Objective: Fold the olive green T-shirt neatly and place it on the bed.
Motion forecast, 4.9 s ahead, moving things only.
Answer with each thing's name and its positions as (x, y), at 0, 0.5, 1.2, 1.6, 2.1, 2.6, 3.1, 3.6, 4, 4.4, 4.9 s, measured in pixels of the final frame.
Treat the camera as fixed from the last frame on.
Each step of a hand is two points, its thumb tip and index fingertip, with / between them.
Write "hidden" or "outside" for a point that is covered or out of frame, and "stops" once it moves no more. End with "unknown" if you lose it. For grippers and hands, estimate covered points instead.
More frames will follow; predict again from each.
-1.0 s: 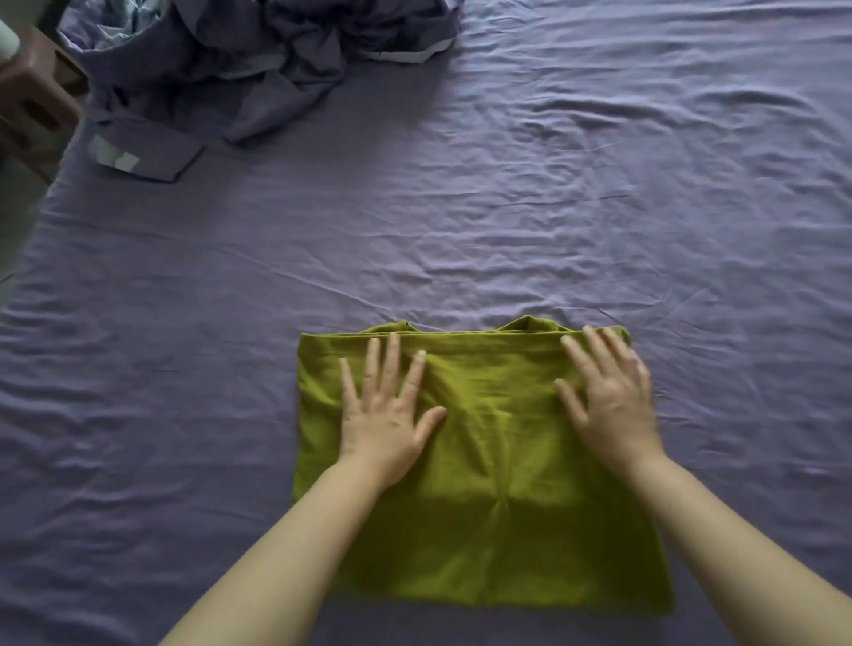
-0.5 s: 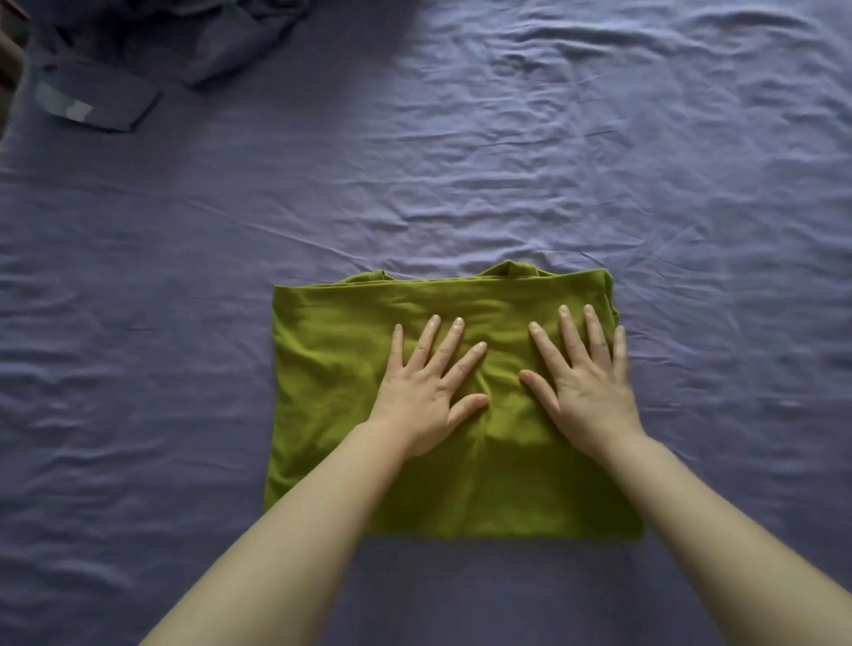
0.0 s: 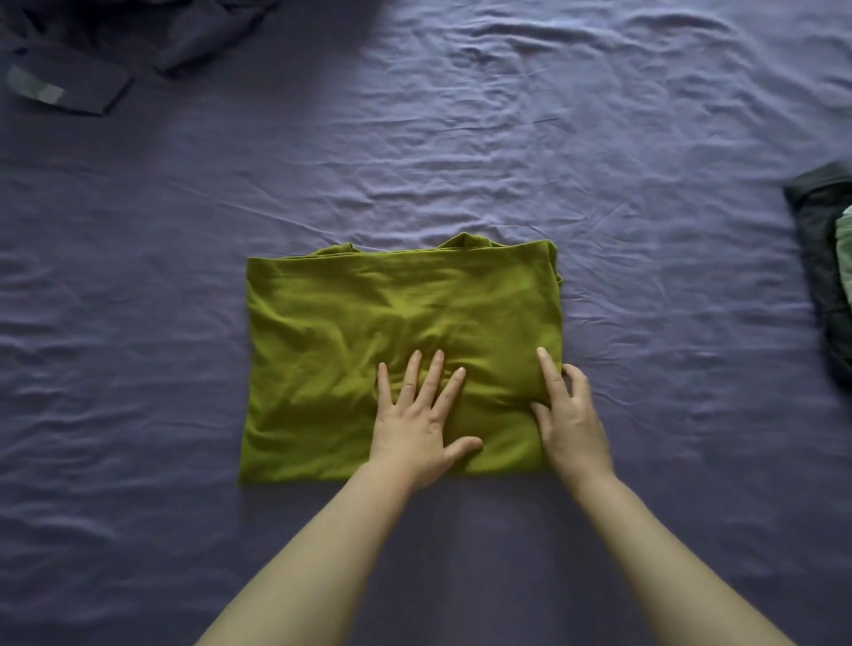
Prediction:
olive green T-shirt: (402, 362) (403, 362) (370, 364) (319, 386) (296, 385) (303, 381) (700, 519) hidden hidden outside outside
left hand: (482, 431)/(461, 362) (523, 337)/(507, 332) (465, 397)/(435, 341) (305, 428)/(291, 378) (255, 386)/(229, 366) (286, 335)/(290, 349) (557, 383)/(578, 379) outside outside outside outside
right hand: (532, 402)/(547, 345) (530, 358)/(533, 314) (468, 274)/(480, 250) (318, 299)/(330, 263) (355, 325)/(369, 285) (365, 334)/(370, 337) (763, 394)/(744, 385) unknown

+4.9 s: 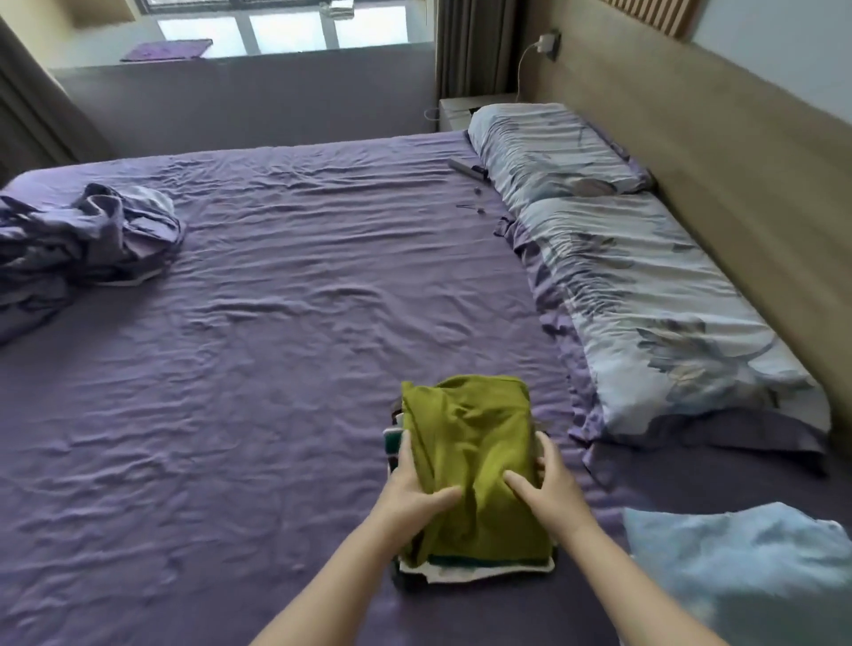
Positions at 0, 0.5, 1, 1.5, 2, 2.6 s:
olive green T-shirt: (473, 466) (477, 481) (476, 482) (483, 528) outside outside
stack of folded clothes with green striped top: (466, 565) (466, 565) (394, 452) (394, 495) outside outside
left hand: (463, 490)/(413, 426) (449, 477)/(371, 450) (435, 460)/(396, 461) (438, 504)/(428, 498) outside outside
right hand: (504, 476)/(535, 436) (509, 466)/(557, 440) (510, 461)/(535, 452) (516, 500)/(520, 497) outside outside

